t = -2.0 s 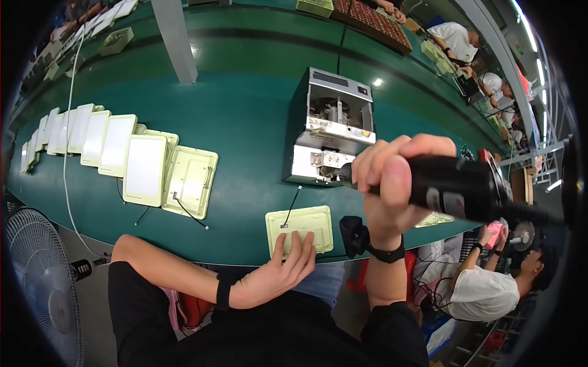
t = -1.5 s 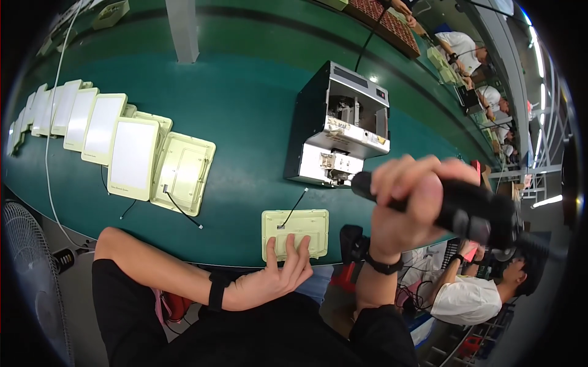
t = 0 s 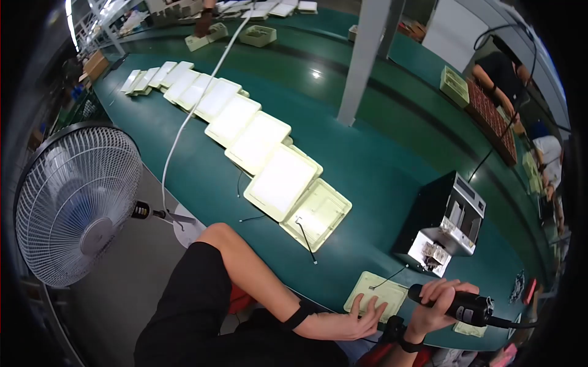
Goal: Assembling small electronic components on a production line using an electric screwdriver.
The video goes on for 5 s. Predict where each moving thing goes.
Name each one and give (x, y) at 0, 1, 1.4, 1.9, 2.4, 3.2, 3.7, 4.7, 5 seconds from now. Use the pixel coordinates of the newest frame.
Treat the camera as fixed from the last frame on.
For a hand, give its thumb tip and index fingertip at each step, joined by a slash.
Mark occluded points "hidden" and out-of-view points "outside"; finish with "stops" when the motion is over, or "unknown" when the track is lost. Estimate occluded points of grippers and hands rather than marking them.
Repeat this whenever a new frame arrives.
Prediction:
black electric screwdriver: (452, 304) (453, 314) (493, 267) (451, 297) (443, 292) (439, 288) (488, 277) (456, 317) (454, 316)
pale green panel housing with wire: (376, 297) (376, 295) (376, 293) (377, 291) (377, 291) (377, 291) (380, 286) stops
left hand: (362, 323)/(373, 309) (359, 321)/(375, 310) (353, 320)/(374, 308) (356, 318)/(371, 305) (356, 319)/(364, 305) (356, 319)/(359, 304) (357, 316)/(377, 302) stops
right hand: (446, 287)/(454, 286) (445, 309)/(459, 294) (489, 248)/(498, 242) (443, 285)/(454, 275) (433, 279)/(445, 270) (428, 276)/(442, 271) (496, 262)/(502, 255) (455, 302)/(462, 301) (456, 303)/(461, 302)

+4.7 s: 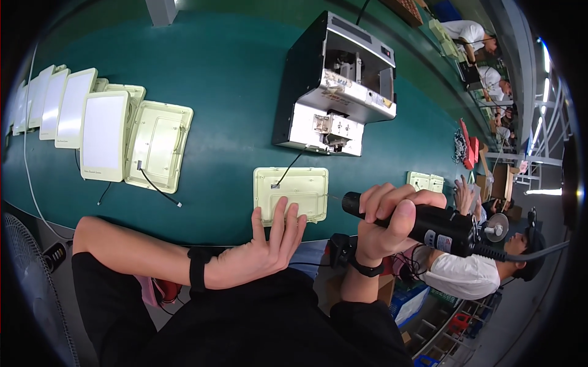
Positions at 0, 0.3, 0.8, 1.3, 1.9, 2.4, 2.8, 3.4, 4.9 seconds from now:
black electric screwdriver: (413, 221) (410, 220) (461, 179) (377, 256) (327, 246) (329, 250) (325, 242) (351, 269) (396, 281)
left hand: (280, 238)/(298, 214) (280, 239)/(298, 213) (282, 240)/(300, 215) (283, 237)/(302, 215) (275, 243)/(294, 222) (273, 239)/(269, 222) (273, 242)/(270, 223) (281, 249)/(287, 227) (255, 223)/(269, 166)
right hand: (404, 202)/(414, 195) (406, 202)/(413, 197) (479, 160)/(479, 150) (392, 259)/(403, 219) (290, 252)/(320, 206) (297, 264)/(326, 213) (285, 251)/(318, 206) (290, 290)/(320, 232) (389, 299)/(405, 269)

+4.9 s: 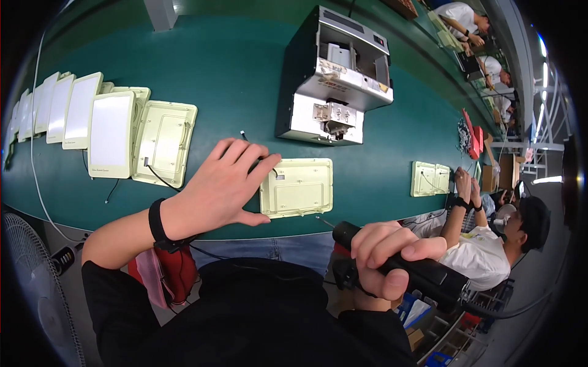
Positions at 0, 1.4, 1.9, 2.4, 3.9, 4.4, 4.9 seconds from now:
black electric screwdriver: (404, 263) (433, 167) (363, 251) (354, 247) (422, 245) (415, 243) (413, 236)
pale green panel housing with wire: (297, 187) (289, 175) (288, 177) (288, 176) (176, 157) (163, 130) (164, 123)
left hand: (262, 217)/(274, 159) (267, 208)/(271, 148) (267, 208)/(268, 152) (266, 208)/(269, 151) (181, 193)/(193, 161) (186, 160)/(171, 117) (190, 170)/(151, 119)
right hand: (399, 282)/(414, 251) (462, 136)/(454, 113) (346, 269)/(375, 230) (337, 264)/(360, 224) (429, 250)/(421, 225) (422, 246)/(413, 223) (422, 239)/(412, 216)

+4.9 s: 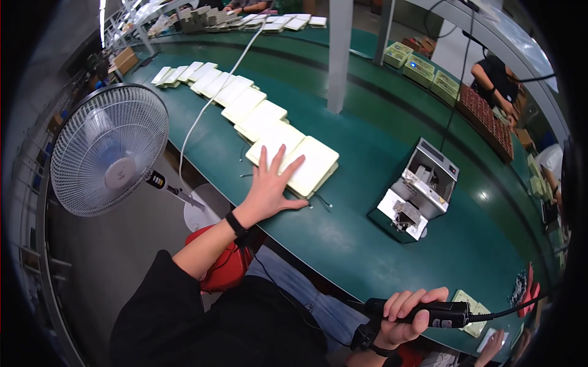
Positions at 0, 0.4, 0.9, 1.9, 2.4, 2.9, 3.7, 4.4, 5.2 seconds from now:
black electric screwdriver: (421, 312) (422, 312) (421, 317) (424, 320) (434, 345) outside (446, 204) (414, 233) (412, 234)
pale green panel housing with wire: (310, 165) (319, 154) (332, 142) (339, 137) stops
pale green panel housing with wire: (464, 302) (464, 302) (464, 302) (464, 302) (464, 302) (460, 306) (367, 274) stops
pale green panel housing with wire: (314, 179) (324, 167) (335, 155) (329, 156) stops
pale green panel housing with wire: (276, 145) (286, 136) (297, 127) (311, 118) stops
pale green panel housing with wire: (260, 120) (260, 120) (260, 120) (281, 108) stops
left hand: (303, 204)/(303, 158) (314, 191)/(315, 146) (328, 177)/(326, 134) (298, 134)/(273, 97) (336, 174)/(343, 132) (447, 330)/(471, 311) (340, 291)/(354, 281) stops
right hand: (426, 313)/(427, 299) (429, 311)/(430, 297) (428, 317)/(429, 302) (427, 321)/(430, 306) (428, 350)/(435, 334) outside (446, 190)/(461, 185) (408, 225)/(425, 221) (407, 229)/(421, 228)

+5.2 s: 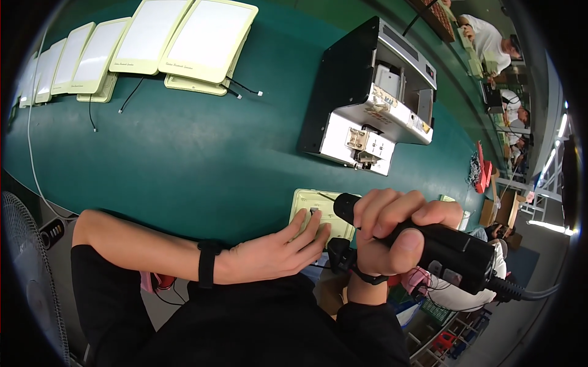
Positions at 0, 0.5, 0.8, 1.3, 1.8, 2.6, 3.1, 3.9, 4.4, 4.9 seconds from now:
black electric screwdriver: (418, 239) (438, 260) (476, 218) (438, 231) (429, 233) (436, 262) (426, 269) (424, 264) (476, 215) (384, 273)
pale green panel housing with wire: (322, 217) (315, 218) (313, 217) (315, 215) (315, 214) (307, 212) (312, 212) (311, 211) (313, 208) (308, 203)
left hand: (303, 254)/(316, 233) (300, 250)/(309, 230) (302, 255)/(319, 233) (300, 251)/(319, 230) (299, 251)/(316, 229) (297, 245)/(309, 223) (293, 246)/(307, 224) (292, 250)/(306, 226) (300, 247)/(316, 225) (295, 249)/(281, 240)
right hand: (414, 241)/(424, 211) (448, 265)/(459, 234) (495, 194)/(504, 169) (438, 219)/(451, 198) (430, 216)/(436, 204) (443, 253)/(455, 235) (429, 261)/(439, 244) (426, 258)/(433, 244) (504, 185)/(502, 173) (375, 281)/(402, 237)

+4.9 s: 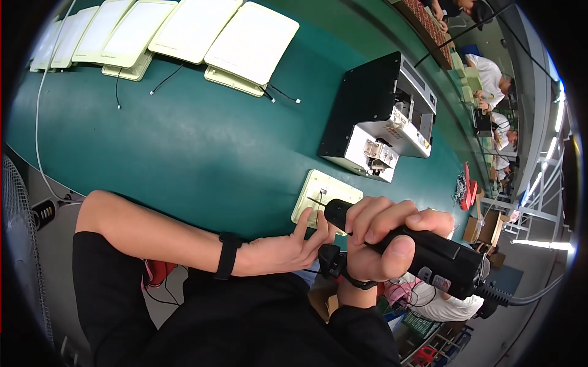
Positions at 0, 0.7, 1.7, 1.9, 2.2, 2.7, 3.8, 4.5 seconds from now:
black electric screwdriver: (409, 243) (399, 237) (417, 281) (412, 267) (411, 266) (475, 232) (394, 275) (392, 273)
left hand: (303, 247)/(290, 238) (302, 245)/(307, 223) (288, 225)/(298, 220) (285, 218)/(296, 216) (288, 208)/(301, 207) (291, 209)/(301, 209) (296, 206)/(309, 209) (296, 214)/(313, 200)
right hand: (405, 246)/(418, 218) (387, 235)/(401, 211) (421, 280)/(429, 264) (414, 262)/(422, 250) (410, 264)/(417, 246) (491, 223)/(493, 206) (387, 282)/(400, 252) (376, 276)/(390, 247)

